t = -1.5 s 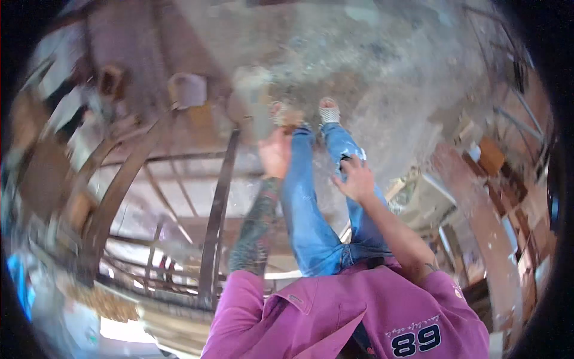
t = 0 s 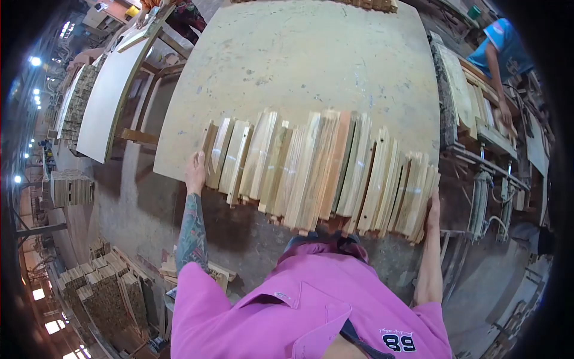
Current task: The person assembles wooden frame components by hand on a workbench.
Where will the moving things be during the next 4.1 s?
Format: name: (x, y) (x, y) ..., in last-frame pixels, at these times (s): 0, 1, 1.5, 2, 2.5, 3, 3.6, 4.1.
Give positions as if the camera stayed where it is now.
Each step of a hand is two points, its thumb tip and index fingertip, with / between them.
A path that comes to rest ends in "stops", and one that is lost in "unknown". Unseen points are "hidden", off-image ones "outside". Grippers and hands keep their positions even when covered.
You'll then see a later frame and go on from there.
stack of short tenoned wooden slats: (316, 172) (244, 151) (243, 146) (276, 145) (280, 148) (293, 155) (280, 150) (283, 151)
left hand: (201, 154)/(197, 154) (166, 137)/(162, 139) (162, 136)/(162, 130) (196, 126)/(190, 114) (369, 134)/(359, 122) (376, 164)/(371, 141) (360, 196)/(338, 166) (359, 202)/(340, 175)
right hand: (436, 190)/(423, 183) (359, 141)/(360, 135) (368, 158)/(369, 157) (357, 157)/(369, 146) (353, 176)/(371, 159) (368, 183)/(370, 179) (369, 185)/(374, 182) (362, 193)/(374, 186)

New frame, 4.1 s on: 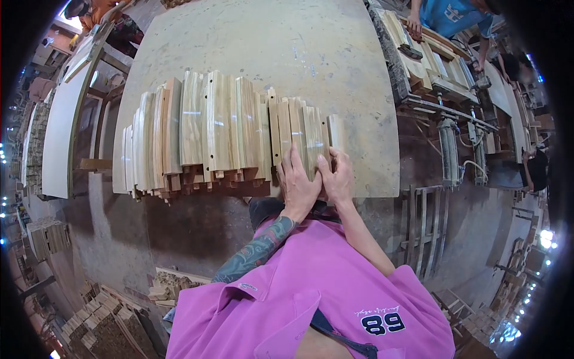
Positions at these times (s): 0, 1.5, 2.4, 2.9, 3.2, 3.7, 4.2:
stack of short tenoned wooden slats: (229, 135) (151, 146) (175, 139) (214, 136) (223, 135) (238, 138) (233, 139)
left hand: (319, 168)/(291, 144) (109, 173)/(111, 161) (136, 165)/(125, 148) (127, 165)/(129, 156) (129, 161)/(130, 154) (247, 70)/(241, 45) (312, 126)/(296, 109)
right hand: (320, 157)/(331, 150) (230, 142)/(261, 116) (204, 137)/(244, 110) (311, 148)/(326, 143) (292, 118)/(313, 107) (308, 133)/(323, 122) (275, 197)/(309, 165)

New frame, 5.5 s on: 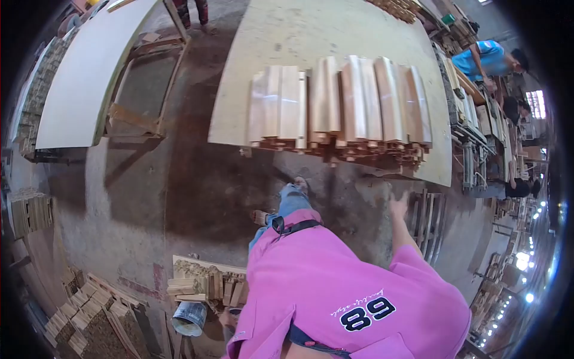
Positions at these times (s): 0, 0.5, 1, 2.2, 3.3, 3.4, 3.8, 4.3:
long wooden post with mortises: hidden hidden hidden hidden hidden hidden (307, 10) (311, 36)
long wooden post with mortises: hidden hidden hidden hidden hidden hidden outside (302, 0)
left hand: (227, 304)/(228, 306) (174, 233)/(175, 232) (106, 151)/(110, 147) outside unknown
right hand: (387, 194)/(401, 191) (173, 169)/(172, 156) (223, 89)/(238, 69) (220, 9)/(225, 10) unknown

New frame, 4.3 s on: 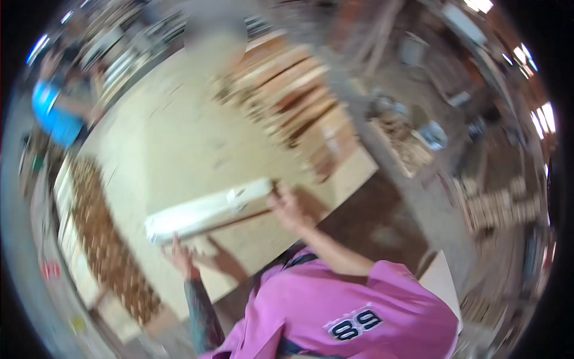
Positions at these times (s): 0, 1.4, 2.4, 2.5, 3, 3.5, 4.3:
long wooden post with mortises: (210, 205) (205, 194) stops
long wooden post with mortises: (213, 218) (228, 230) (227, 236) stops
wide tenoned wooden rail: hidden (89, 296) (115, 268) (134, 255) (149, 279) (140, 263) (126, 229)
left hand: (173, 241)/(169, 239) (107, 281)/(88, 278) (102, 279)/(105, 275) (122, 283)/(130, 276) (140, 286)/(166, 275) (161, 287)/(133, 267) (155, 250)/(127, 236)
right hand: (269, 198)/(278, 183) (256, 198)/(265, 179) (203, 261)/(201, 242) (179, 277)/(174, 251) (161, 273)/(141, 258) (155, 278)/(151, 255) (141, 244)/(130, 222)

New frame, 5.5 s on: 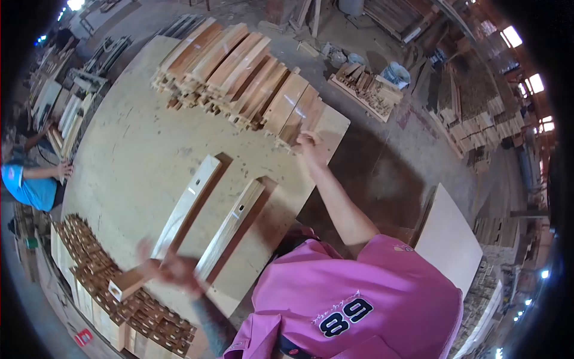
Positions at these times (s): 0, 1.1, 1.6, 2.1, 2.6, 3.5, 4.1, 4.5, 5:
long wooden post with mortises: (230, 230) (230, 230) (230, 230) (230, 230) (230, 230) (211, 256) (123, 238) (136, 232) (157, 187)
pair of short tenoned wooden slats: (309, 122) (262, 215) (187, 179) (171, 188) (178, 185) stops
left hand: (171, 246)/(149, 244) (243, 252)/(247, 243) (205, 211)/(191, 199) (193, 199)/(183, 195) (196, 198)/(185, 192) (202, 272)/(205, 264) (70, 294)/(82, 284) (100, 280)/(99, 273) (120, 215)/(95, 196)
right hand: (295, 138)/(296, 133) (305, 156)/(302, 150) (207, 199)/(195, 194) (191, 183)/(178, 178) (195, 182)/(185, 174) (228, 258)/(197, 239) (136, 224)/(107, 236) (137, 225)/(110, 235) (193, 175)/(187, 142)

